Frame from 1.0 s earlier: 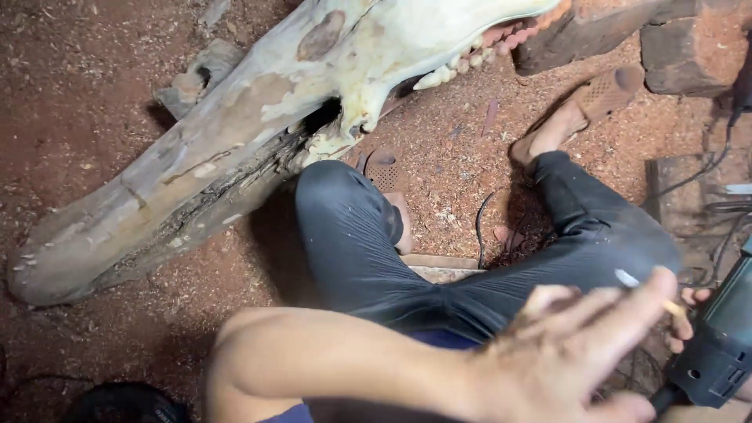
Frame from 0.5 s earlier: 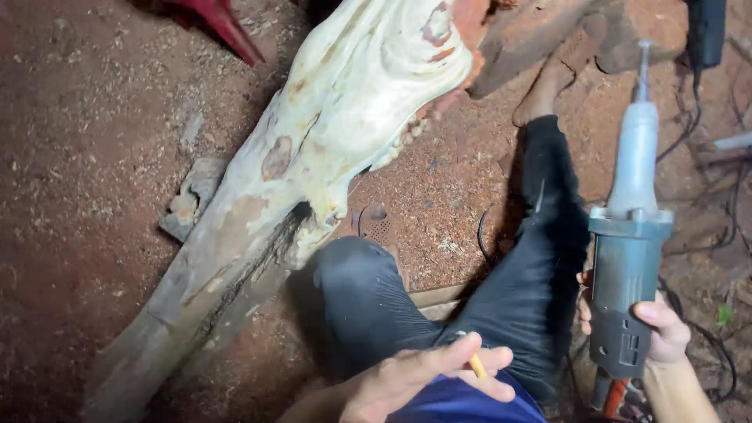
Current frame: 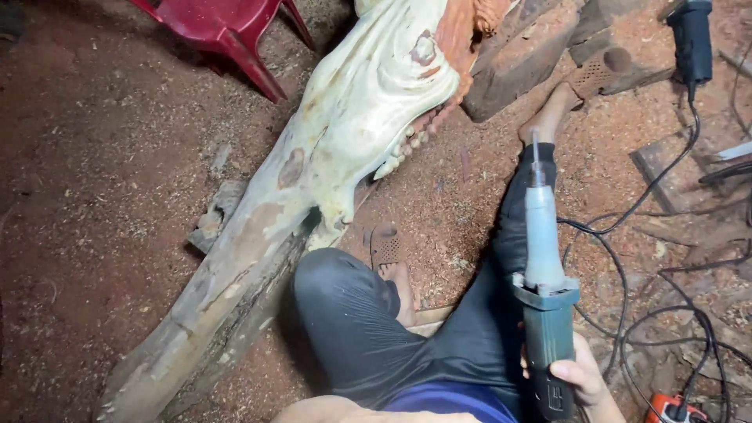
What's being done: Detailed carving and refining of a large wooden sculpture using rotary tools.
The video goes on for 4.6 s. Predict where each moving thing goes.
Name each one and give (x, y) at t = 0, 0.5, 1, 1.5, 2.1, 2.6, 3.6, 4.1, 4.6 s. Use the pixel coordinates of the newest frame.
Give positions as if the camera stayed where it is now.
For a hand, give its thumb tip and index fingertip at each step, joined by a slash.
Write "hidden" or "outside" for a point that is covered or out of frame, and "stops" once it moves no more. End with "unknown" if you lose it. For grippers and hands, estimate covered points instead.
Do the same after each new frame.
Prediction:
teal and grey die grinder: (548, 298) (510, 305) (484, 301) (484, 308) (465, 277) (457, 269) (448, 272) stops
right hand: (557, 372)/(526, 328) (530, 378)/(513, 349) (527, 408)/(531, 347) unknown

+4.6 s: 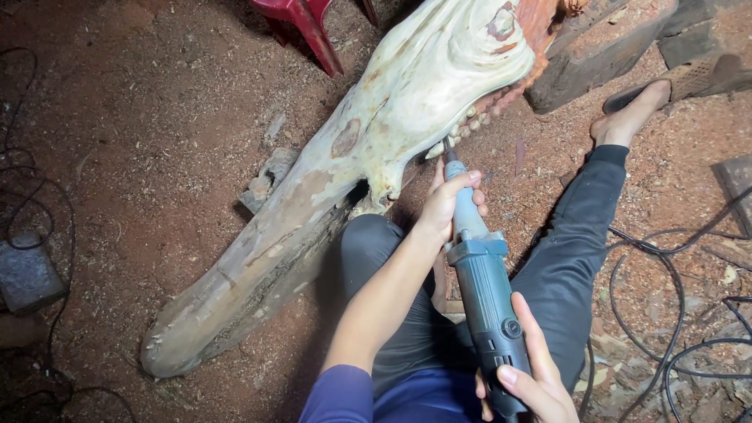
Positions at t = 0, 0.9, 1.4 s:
teal and grey die grinder: (477, 254) (480, 255) (494, 240)
left hand: (476, 180)/(457, 146) (472, 181)/(449, 151) (467, 165)/(460, 164)
right hand: (504, 372)/(515, 300) (513, 372)/(521, 298) (559, 348)/(549, 274)

